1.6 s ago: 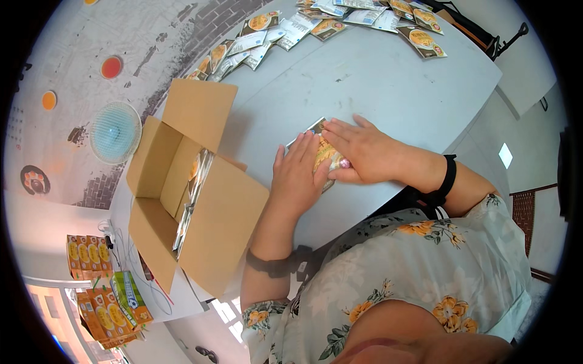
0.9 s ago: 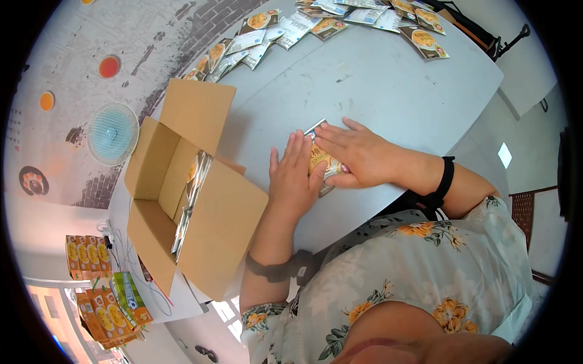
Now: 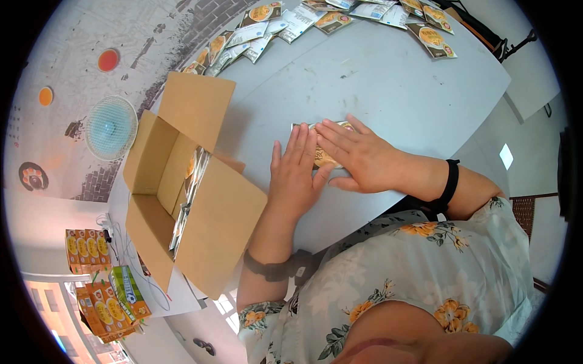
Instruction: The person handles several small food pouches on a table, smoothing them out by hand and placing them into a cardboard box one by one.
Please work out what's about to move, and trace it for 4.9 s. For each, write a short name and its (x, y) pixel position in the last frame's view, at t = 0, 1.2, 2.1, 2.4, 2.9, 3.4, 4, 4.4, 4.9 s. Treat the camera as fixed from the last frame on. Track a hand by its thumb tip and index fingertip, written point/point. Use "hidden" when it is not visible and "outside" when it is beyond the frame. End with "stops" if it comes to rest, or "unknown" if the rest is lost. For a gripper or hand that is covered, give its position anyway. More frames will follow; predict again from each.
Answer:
brown and white food pouch: (322, 147) (322, 146) (308, 150) (318, 153) stops
left hand: (330, 166)/(310, 131) (330, 171)/(308, 131) (279, 159)/(267, 142) (294, 151)/(285, 137) (325, 166)/(311, 138) (331, 176)/(307, 135) (336, 191)/(314, 140) (344, 190)/(314, 142) (331, 170)/(303, 135)
right hand: (335, 180)/(319, 137) (335, 178)/(322, 129) (335, 150)/(325, 127) (341, 141)/(336, 116) (337, 162)/(327, 130) (333, 164)/(324, 128) (335, 175)/(322, 142) (338, 166)/(327, 134) (337, 161)/(327, 128)

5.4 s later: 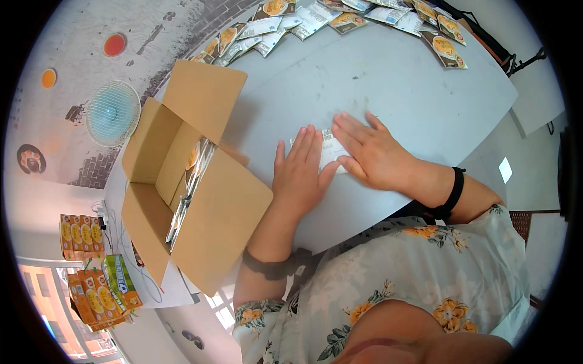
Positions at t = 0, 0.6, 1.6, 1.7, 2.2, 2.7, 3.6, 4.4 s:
brown and white food pouch: (328, 153) (328, 154) (334, 146) (334, 149) (333, 152) (332, 152) (315, 160) (291, 157)
left hand: (331, 163)/(316, 134) (325, 160)/(310, 129) (321, 167)/(307, 132) (321, 164)/(304, 133) (310, 154)/(294, 129) (339, 179)/(323, 134) (320, 169)/(310, 144) (293, 170)/(286, 153)
right hand: (344, 160)/(337, 128) (344, 165)/(336, 132) (349, 164)/(344, 113) (352, 162)/(344, 116) (351, 137)/(349, 109) (340, 170)/(335, 130) (332, 170)/(327, 149) (330, 132)/(323, 125)

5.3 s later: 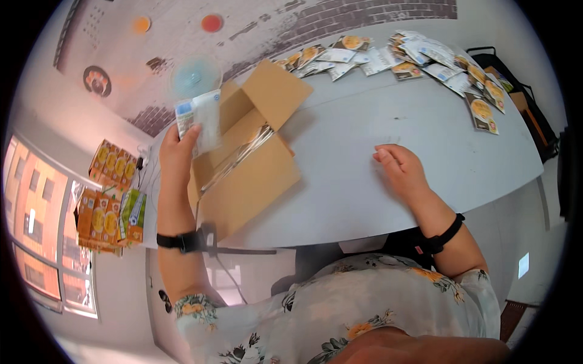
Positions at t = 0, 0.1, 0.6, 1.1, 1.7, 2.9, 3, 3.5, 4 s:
brown and white food pouch: (200, 122) (202, 127) (226, 159) (226, 163) hidden hidden hidden hidden hidden
brown and white food pouch: (482, 113) (482, 113) (482, 113) (482, 113) (482, 113) (480, 117) (477, 117) (403, 159) (405, 165)
left hand: (197, 127)/(194, 123) (200, 133)/(196, 130) (221, 168)/(217, 160) (235, 154)/(231, 163) (236, 142)/(232, 133) (382, 166)/(387, 161) (383, 166)/(388, 161) (383, 170)/(393, 147) (389, 186)/(395, 149)
right hand: (380, 154)/(377, 152) (384, 153)/(380, 151) (387, 155)/(383, 154) (381, 161)/(380, 159) (366, 162)/(366, 163) (470, 133)/(481, 119) (471, 137)/(477, 122) (412, 186)/(405, 158) (397, 209)/(415, 168)

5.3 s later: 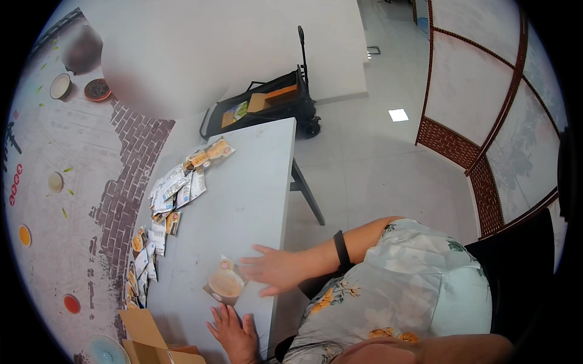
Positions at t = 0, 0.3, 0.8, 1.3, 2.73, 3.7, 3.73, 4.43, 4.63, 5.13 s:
brown and white food pouch: (226, 281) (234, 295) (234, 295) (234, 295) (237, 299) (236, 299) (236, 299) (236, 296) (236, 297) (238, 302)
left hand: (244, 319)/(228, 308) (251, 332)/(236, 317) (251, 314)/(224, 298) (240, 314)/(225, 304) (253, 312)/(227, 295) (250, 310)/(221, 293) (251, 309)/(222, 292) (283, 330)/(249, 315) (281, 329)/(252, 315) (284, 327)/(256, 312)
right hand: (263, 295)/(246, 274) (269, 301)/(248, 284) (257, 308)/(230, 289) (251, 293)/(228, 285) (247, 302)/(231, 288) (246, 307)/(226, 292) (246, 307)/(226, 292) (278, 316)/(252, 296) (278, 316)/(256, 297) (278, 315)/(255, 302)

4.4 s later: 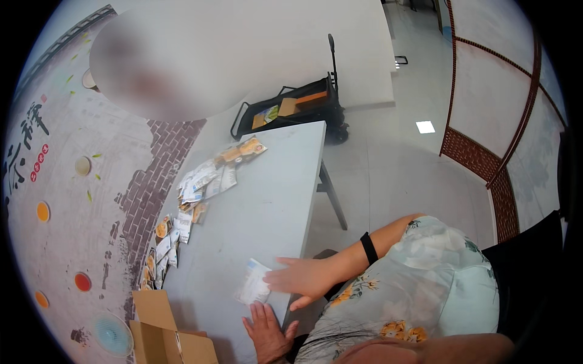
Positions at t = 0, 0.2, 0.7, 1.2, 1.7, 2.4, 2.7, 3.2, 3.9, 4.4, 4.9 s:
brown and white food pouch: (256, 283) (257, 284) (259, 287) (260, 285) (257, 281) (263, 274) (261, 272) (256, 276) (258, 276) (263, 275) (263, 274)
left hand: (296, 324)/(265, 305) (294, 323)/(268, 306) (297, 320)/(272, 302) (293, 309)/(276, 294) (289, 310)/(276, 304) (274, 283)/(254, 271) (274, 283)/(253, 271) (292, 295)/(266, 280) (307, 302)/(279, 286) (301, 295)/(275, 280) (304, 293)/(279, 279)
right hand: (294, 308)/(272, 285) (293, 307)/(275, 287) (294, 306)/(273, 291) (294, 307)/(276, 294) (294, 279)/(285, 276) (278, 270)/(259, 257) (279, 268)/(258, 255) (293, 286)/(263, 268) (300, 279)/(274, 267) (299, 266)/(282, 262) (296, 268)/(279, 266)

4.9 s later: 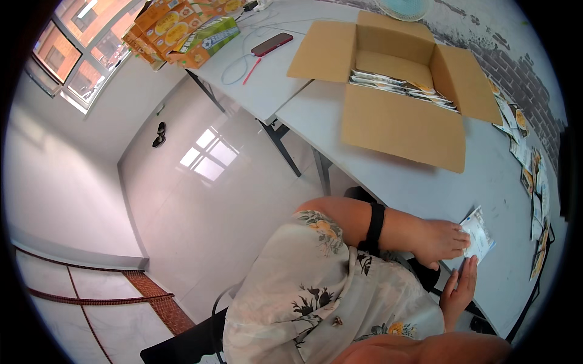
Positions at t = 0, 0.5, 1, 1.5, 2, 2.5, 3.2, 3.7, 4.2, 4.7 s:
brown and white food pouch: (472, 239) (473, 239) (478, 239) (481, 241) (484, 253) (465, 242) stops
left hand: (434, 268)/(459, 252) (438, 267)/(460, 252) (463, 250)/(481, 232) (459, 252)/(487, 221) (470, 245)/(472, 242) (445, 263)/(453, 256) (437, 266)/(440, 261) (431, 265)/(434, 259) (431, 269)/(436, 262) (431, 262)/(434, 256)
right hand: (458, 274)/(470, 259) (457, 271)/(466, 257) (478, 260)/(492, 246) (481, 254)/(500, 231) (482, 264)/(495, 251) (459, 273)/(471, 261) (455, 275)/(461, 265) (453, 276)/(458, 266) (447, 273)/(452, 263) (454, 275)/(458, 267)

